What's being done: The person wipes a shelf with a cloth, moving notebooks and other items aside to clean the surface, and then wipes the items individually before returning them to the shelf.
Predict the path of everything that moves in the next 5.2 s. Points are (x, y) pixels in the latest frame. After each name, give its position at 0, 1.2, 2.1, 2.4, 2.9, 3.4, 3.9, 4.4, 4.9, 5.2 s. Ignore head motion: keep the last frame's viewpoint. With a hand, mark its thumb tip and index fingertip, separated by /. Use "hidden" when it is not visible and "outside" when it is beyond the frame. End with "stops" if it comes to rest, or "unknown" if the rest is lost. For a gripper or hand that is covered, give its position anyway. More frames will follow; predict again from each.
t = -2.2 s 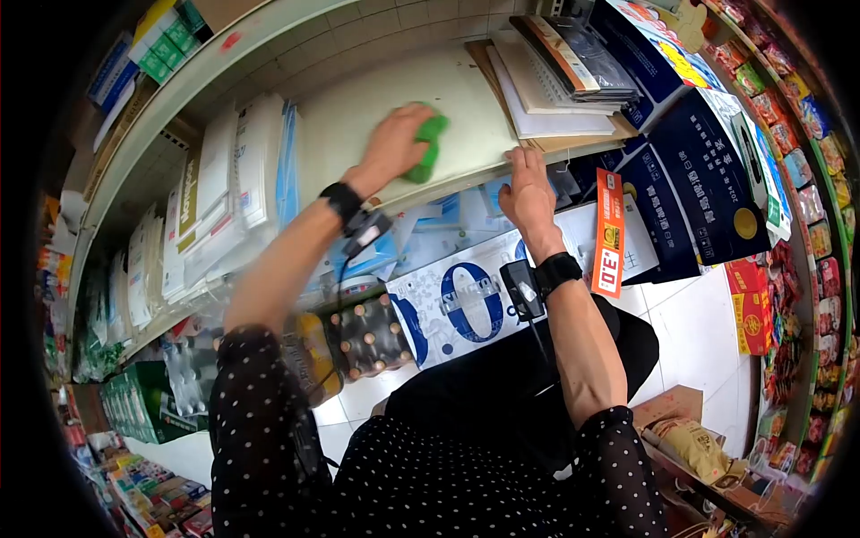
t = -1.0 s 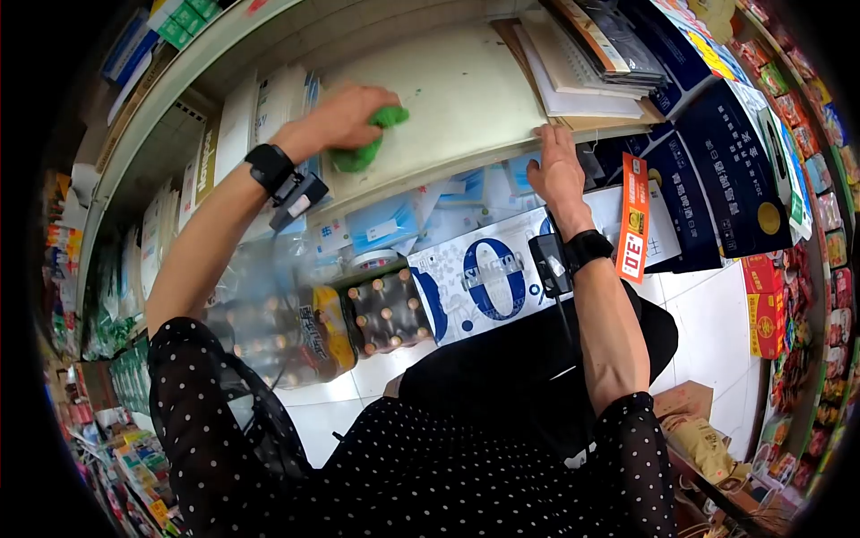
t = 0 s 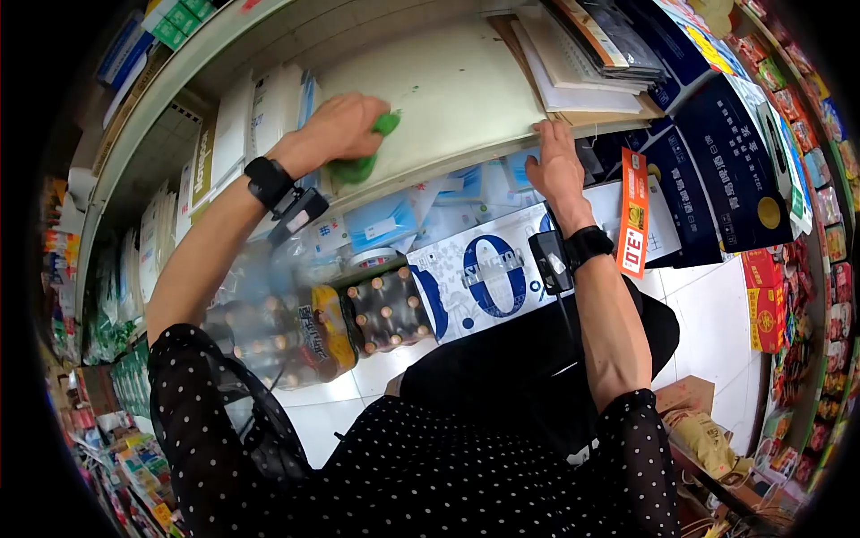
green cleaning cloth: (363, 156) (469, 157) (365, 100) (387, 113) (404, 139) (490, 118) (428, 138) (491, 105) (483, 64) (518, 102)
left hand: (367, 143)/(376, 131) (476, 135)/(479, 130) (346, 52)/(351, 25) (374, 91)/(405, 68) (390, 157)/(404, 138) (478, 131)/(493, 126) (418, 148)/(434, 138) (484, 134)/(506, 126) (483, 70)/(498, 64) (506, 120)/(533, 118)
right hand: (534, 156)/(537, 128) (533, 159)/(536, 129) (534, 157)/(539, 129) (535, 159)/(538, 129) (535, 159)/(539, 129) (539, 159)/(541, 129) (538, 161)/(539, 130) (537, 160)/(545, 116) (545, 159)/(555, 110) (548, 161)/(556, 107)

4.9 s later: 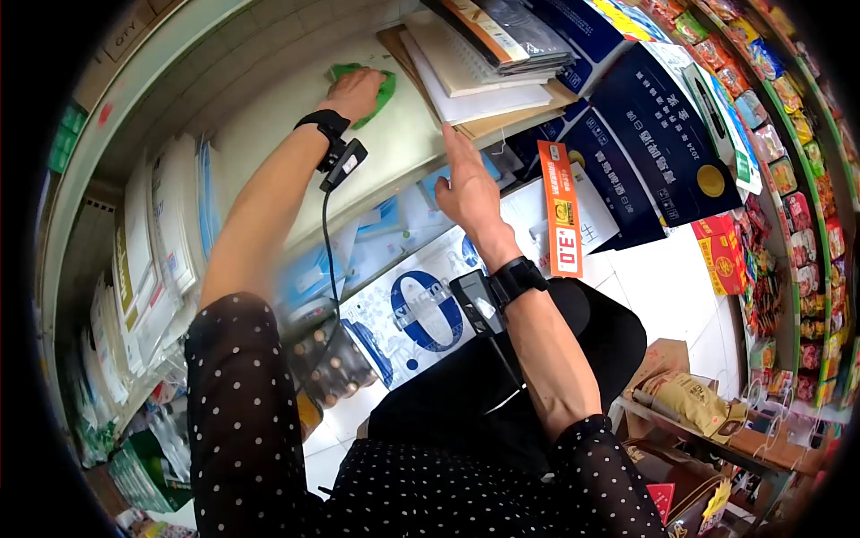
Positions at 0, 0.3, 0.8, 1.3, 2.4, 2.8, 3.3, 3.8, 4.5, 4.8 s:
green cleaning cloth: (372, 89) (411, 126) (395, 120) (380, 82) (291, 99) (277, 133) (292, 196) (267, 127) (264, 141) (272, 190)
left hand: (372, 96)/(389, 84) (401, 148)/(431, 139) (407, 157)/(429, 143) (386, 88)/(392, 73) (285, 90)/(277, 89) (273, 118)/(263, 127) (309, 194)/(275, 180) (260, 114)/(248, 121) (261, 129)/(248, 140) (271, 172)/(253, 185)
right hand: (450, 182)/(451, 127) (454, 184)/(452, 123) (458, 182)/(449, 128) (451, 177)/(438, 144) stops

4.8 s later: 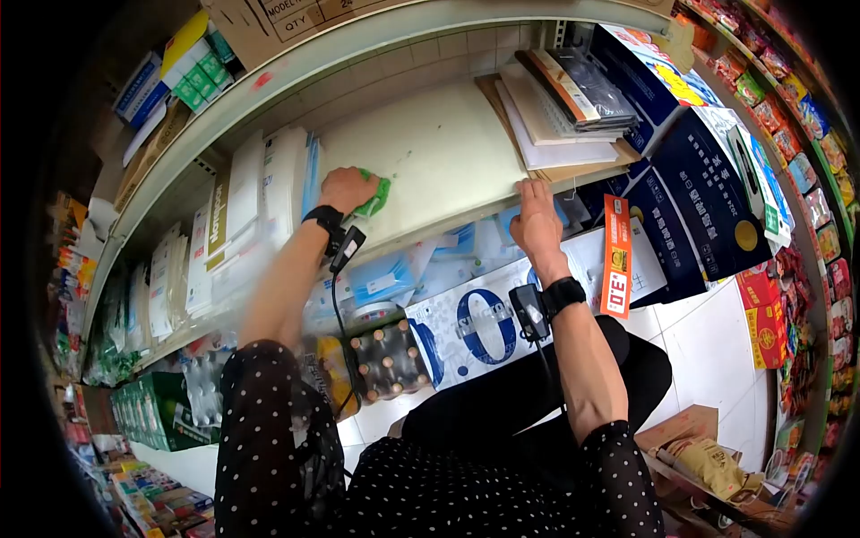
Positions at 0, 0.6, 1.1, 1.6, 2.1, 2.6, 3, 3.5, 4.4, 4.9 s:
green cleaning cloth: (371, 194) (366, 245) (477, 189) (364, 223) (399, 196) (402, 139) (420, 119) (448, 181) (484, 163) (483, 114)
left hand: (374, 178)/(354, 186) (377, 219)/(364, 235) (471, 190)/(497, 190) (351, 243)/(370, 238) (384, 233)/(417, 214) (392, 164)/(414, 136) (409, 142)/(434, 123) (422, 210)/(463, 207) (468, 195)/(504, 187) (476, 135)/(499, 121)

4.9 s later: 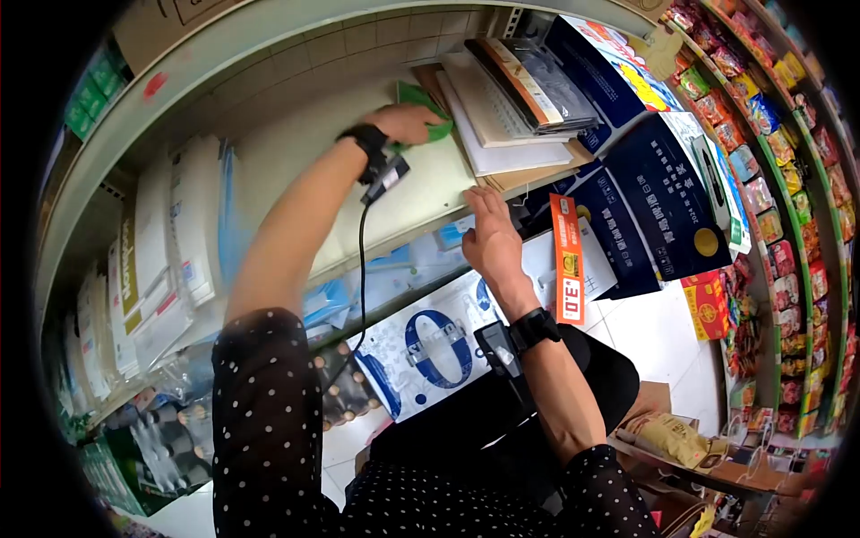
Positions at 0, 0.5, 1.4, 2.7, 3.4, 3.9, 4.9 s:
green cleaning cloth: (425, 110) (365, 82) (310, 225) (279, 141) (291, 275) (311, 217) (270, 264)
left hand: (415, 136)/(442, 118) (374, 103)/(378, 88) (319, 232)/(304, 220) (285, 159)/(271, 138) (286, 277)/(296, 263) (296, 231)/(322, 209) (276, 278)/(286, 273)

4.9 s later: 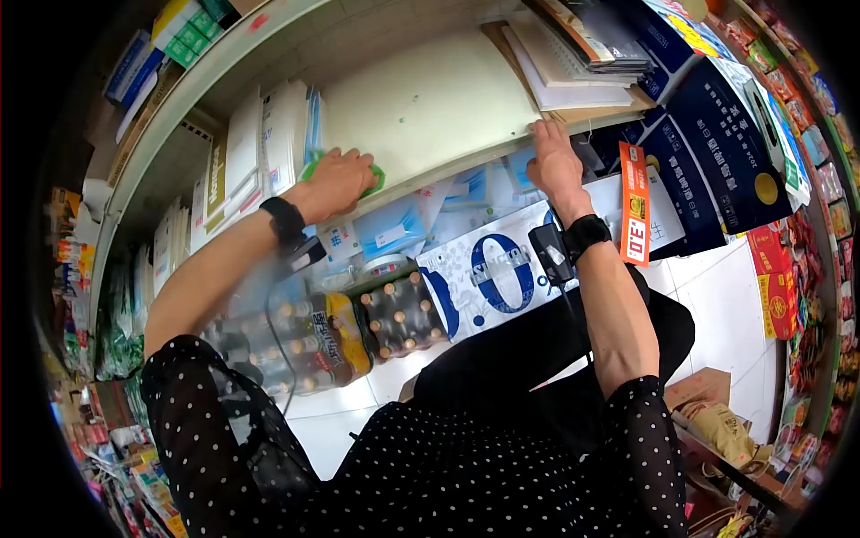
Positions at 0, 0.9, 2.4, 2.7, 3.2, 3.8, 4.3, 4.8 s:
green cleaning cloth: (349, 175) (464, 126) (503, 108) (496, 128) (351, 188) (476, 126) (488, 130) (503, 112)
left hand: (354, 187)/(363, 184) (448, 144)/(491, 138) (489, 124)/(531, 126) (476, 132)/(511, 137) (370, 185)/(371, 187) (463, 135)/(500, 133) (476, 137)/(508, 137) (498, 129)/(531, 127)
right hand: (538, 158)/(535, 128) (537, 158)/(533, 130) (537, 155)/(535, 125) (544, 151)/(543, 120) (543, 153)/(541, 119) (540, 150)/(540, 117) (550, 158)/(546, 114) (545, 158)/(546, 108)

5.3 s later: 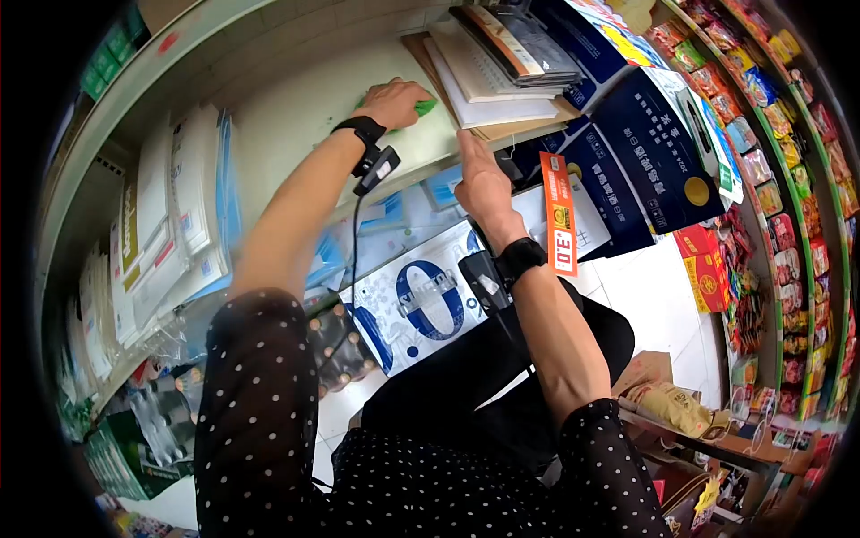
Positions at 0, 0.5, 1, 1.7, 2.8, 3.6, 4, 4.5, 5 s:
green cleaning cloth: (410, 105) (388, 149) (382, 57) (268, 120) (264, 111) (288, 212) (276, 237) (259, 221) (255, 148)
left hand: (408, 113)/(433, 103) (380, 164)/(416, 154) (388, 69)/(403, 48) (290, 114)/(278, 100) (270, 100)/(259, 90) (287, 207)/(275, 190) (288, 200)/(282, 199) (256, 227)/(276, 218) (268, 207)/(270, 202)
right hand: (469, 183)/(467, 134) (464, 179)/(455, 145) (462, 177)/(454, 142) (462, 176)/(455, 144) stops

